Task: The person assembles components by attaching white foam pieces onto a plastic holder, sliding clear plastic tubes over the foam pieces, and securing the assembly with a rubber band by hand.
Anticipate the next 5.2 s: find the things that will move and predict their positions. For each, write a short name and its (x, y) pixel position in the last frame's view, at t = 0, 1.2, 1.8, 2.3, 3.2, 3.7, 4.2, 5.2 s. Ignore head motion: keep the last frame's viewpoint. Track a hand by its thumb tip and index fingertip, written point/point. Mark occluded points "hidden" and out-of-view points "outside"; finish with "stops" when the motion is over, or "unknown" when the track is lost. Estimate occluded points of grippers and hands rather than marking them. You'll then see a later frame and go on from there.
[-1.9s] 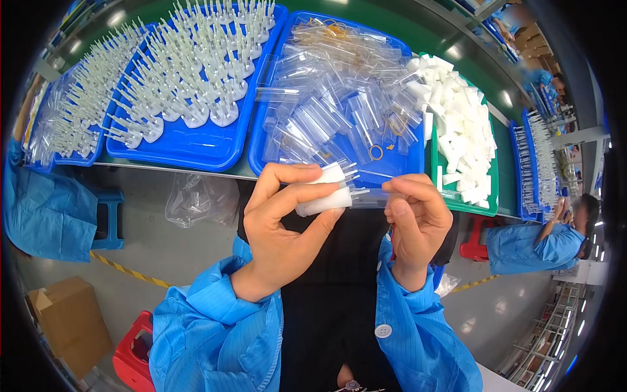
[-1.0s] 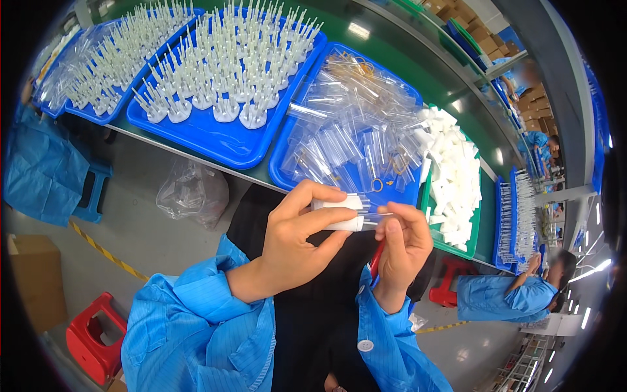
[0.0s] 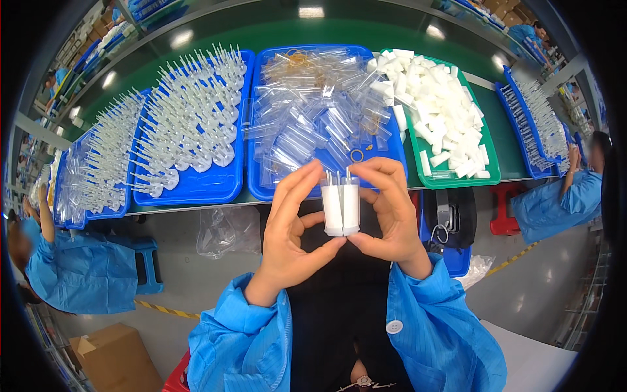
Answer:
white pronged holder filled with foam: (340, 207) (249, 152) (214, 137) (268, 129) (240, 130) (243, 116) (238, 122) (332, 23)
clear plastic tube: (340, 199) (254, 148) (219, 133) (270, 126) (243, 128) (249, 113) (240, 122) (329, 20)
yellow rubber band: hidden hidden (271, 18) (265, 86) (264, 122) (238, 70) (229, 127) (331, 26)
left hand: (346, 238)/(323, 169) (269, 185)/(270, 155) (241, 168)/(243, 144) (256, 156)/(294, 136) (251, 163)/(267, 132) (291, 170)/(278, 135) (260, 165)/(283, 135) (161, 200)/(147, 208)
right hand: (353, 231)/(359, 167) (315, 48)/(311, 47) (318, 40)/(323, 41) (317, 129)/(323, 126) (320, 174)/(325, 144) (330, 158)/(315, 102) (282, 181)/(278, 123) (355, 41)/(363, 29)

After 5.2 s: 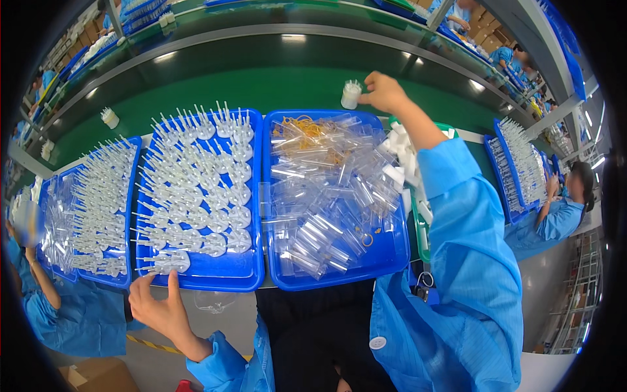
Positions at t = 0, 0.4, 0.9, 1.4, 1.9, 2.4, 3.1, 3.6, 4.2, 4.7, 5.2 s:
white pronged holder filled with foam: (351, 95) (495, 162) stops
clear plastic tube: (351, 93) (389, 104) stops
yellow rubber band: (350, 98) (386, 108) stops
white pronged plastic holder: (159, 263) (166, 254) (137, 257) (384, 245) (401, 252) (400, 255) (395, 255) stops
white foam pieces: hidden hidden hidden (439, 230) (415, 253) (406, 258) (398, 253) (393, 265) (391, 262) (389, 259) (395, 264)
white foam pieces: hidden hidden hidden hidden hidden hidden hidden hidden (439, 187) (430, 228) (408, 241)
left hand: (166, 274)/(151, 281) (174, 274)/(168, 257) (150, 265)/(128, 257) (365, 264)/(360, 228) (378, 271)/(371, 236) (380, 269)/(374, 240) (379, 267)/(371, 243) (379, 271)/(371, 244) (377, 274)/(369, 240) (375, 272)/(364, 239) (380, 274)/(370, 243)
right hand: (359, 100)/(367, 85) (407, 145)/(392, 140) (427, 137)/(423, 131) (452, 232)/(453, 224) (423, 256)/(427, 241) (419, 256)/(428, 226) (409, 252)/(413, 237) (410, 261)/(411, 249) (440, 192)/(448, 180) (438, 228)/(435, 214) (421, 238)/(425, 229)

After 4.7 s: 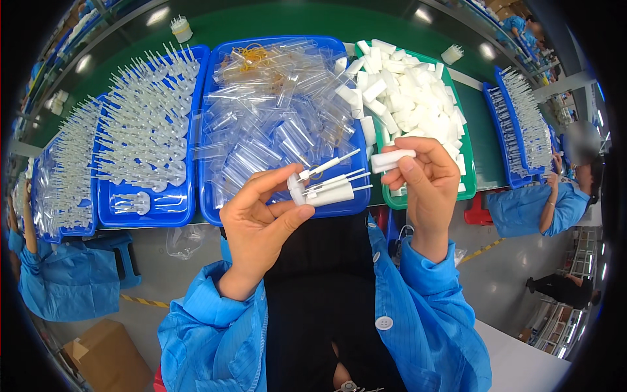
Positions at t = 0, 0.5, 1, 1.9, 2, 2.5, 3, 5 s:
white pronged plastic holder: (318, 185) (322, 188) (325, 192) (326, 197) (326, 196) (328, 197) (324, 205) (340, 205)
white foam pieces: (330, 194) (337, 201) (336, 206) (338, 209) (339, 209) (338, 209) (331, 218) (348, 219)
white foam pieces: (392, 161) (356, 173) (338, 198) (337, 202) (338, 202) (336, 201) (329, 206) (354, 205)
white foam pieces: hidden hidden hidden (405, 150) (392, 169) (334, 188) (327, 192) (340, 189)
left hand: (312, 209)/(296, 165) (317, 213)/(301, 170) (319, 217)/(307, 176) (317, 222)/(307, 181) (319, 223)/(307, 184) (319, 224)/(308, 195) (312, 231)/(305, 193) (325, 232)/(321, 203)
right hand: (402, 162)/(399, 143) (374, 170)/(381, 159) (366, 210)/(360, 198) (416, 148)/(410, 136) (406, 163)/(404, 152) (354, 193)/(354, 177) (433, 164)/(435, 140) (372, 194)/(379, 173)

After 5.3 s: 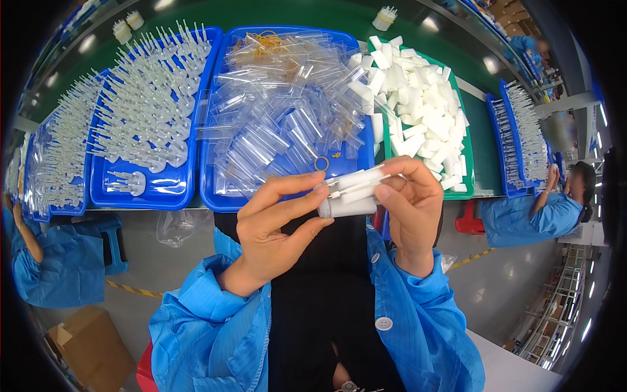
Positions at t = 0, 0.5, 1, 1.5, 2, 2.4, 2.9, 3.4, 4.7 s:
white pronged plastic holder: (345, 194) (333, 200) (339, 194) (335, 195) (335, 194) (342, 198) (342, 196) (347, 199) (255, 183)
white foam pieces: (352, 207) (337, 213) (343, 210) (340, 209) (341, 209) (348, 215) (347, 212) (354, 211) (261, 193)
white foam pieces: (355, 196) (336, 202) (341, 197) (343, 196) hidden hidden hidden hidden hidden
white foam piece: (359, 179) (335, 188) (338, 176) (336, 179) (337, 177) (343, 179) (345, 176) (344, 187) (257, 169)
white foam piece: hidden hidden (451, 152) (386, 176) (368, 183) (371, 183) (349, 191) (349, 197) (259, 181)
left hand: (327, 220)/(327, 190) (317, 227)/(315, 190) (321, 221)/(318, 185) (316, 218)/(319, 202) (316, 216)/(320, 195) (318, 216)/(327, 196) (320, 210)/(331, 191) (351, 237)/(341, 177) (270, 204)/(257, 172)
right hand: (378, 192)/(385, 173) (411, 199)/(404, 180) (446, 157)/(452, 150) (394, 192)/(397, 174) (385, 198)/(384, 190) (385, 198)/(388, 187) (369, 202)/(372, 182) (370, 182)/(373, 149) (318, 158)/(326, 130)

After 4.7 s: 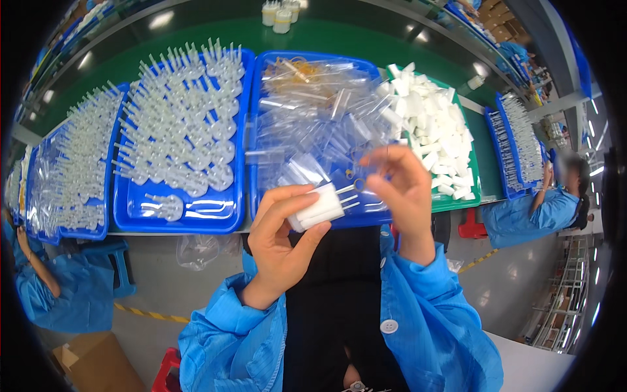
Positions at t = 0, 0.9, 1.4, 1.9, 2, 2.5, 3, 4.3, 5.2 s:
white pronged plastic holder: (316, 206) (334, 205) (339, 199) (337, 198) (333, 198) (334, 205) (335, 204) (339, 210) (359, 199)
white foam pieces: (322, 215) (336, 214) hidden hidden hidden hidden hidden hidden hidden
white foam piece: (317, 193) (334, 193) hidden hidden hidden hidden hidden hidden hidden
white foam piece: (319, 204) (338, 205) hidden hidden hidden hidden hidden hidden hidden
clear plastic tube: (377, 165) (396, 193) (396, 197) (395, 206) (402, 206) (393, 204) (392, 202) (387, 206) (366, 192)
left hand: (329, 224)/(320, 196) (344, 219)/(339, 198) (346, 216)/(340, 195) (340, 215)/(330, 191) (340, 217)/(329, 194) (347, 224)/(343, 205) (349, 223)/(345, 201) (350, 227)/(349, 210) (365, 221)/(343, 175)
right hand: (368, 182)/(374, 157) (384, 212)/(385, 183) (384, 211)/(389, 183) (389, 222)/(384, 188) (403, 212)/(399, 177) (413, 198)/(404, 184) (407, 201)/(416, 180) (396, 207)/(409, 186) (342, 218)/(387, 174)

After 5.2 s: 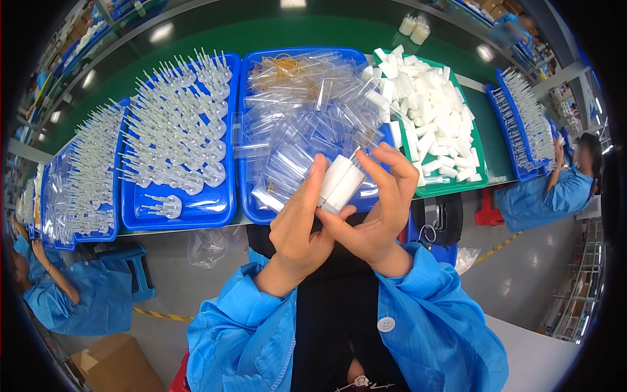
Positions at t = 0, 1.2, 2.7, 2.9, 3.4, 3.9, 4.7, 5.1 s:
white pronged plastic holder: (339, 183) (322, 186) (314, 192) (316, 193) (317, 194) (336, 182) (306, 187) (310, 188)
clear plastic tube: (345, 175) (371, 188) (363, 185) (365, 184) (357, 186) (342, 174) (308, 180) (313, 182)
left hand: (351, 206)/(314, 159) (334, 206)/(327, 178) (326, 205)/(317, 184) (329, 206)/(323, 186) (329, 208)/(330, 191) (346, 201)/(319, 170) (306, 206)/(281, 185) (319, 212)/(294, 186)
right hand: (327, 204)/(363, 154) (368, 205)/(366, 177) (376, 188)/(384, 163) (376, 191)/(384, 166) (371, 193)/(376, 167) (322, 204)/(362, 147) (362, 174)/(366, 166) (362, 172)/(363, 156)

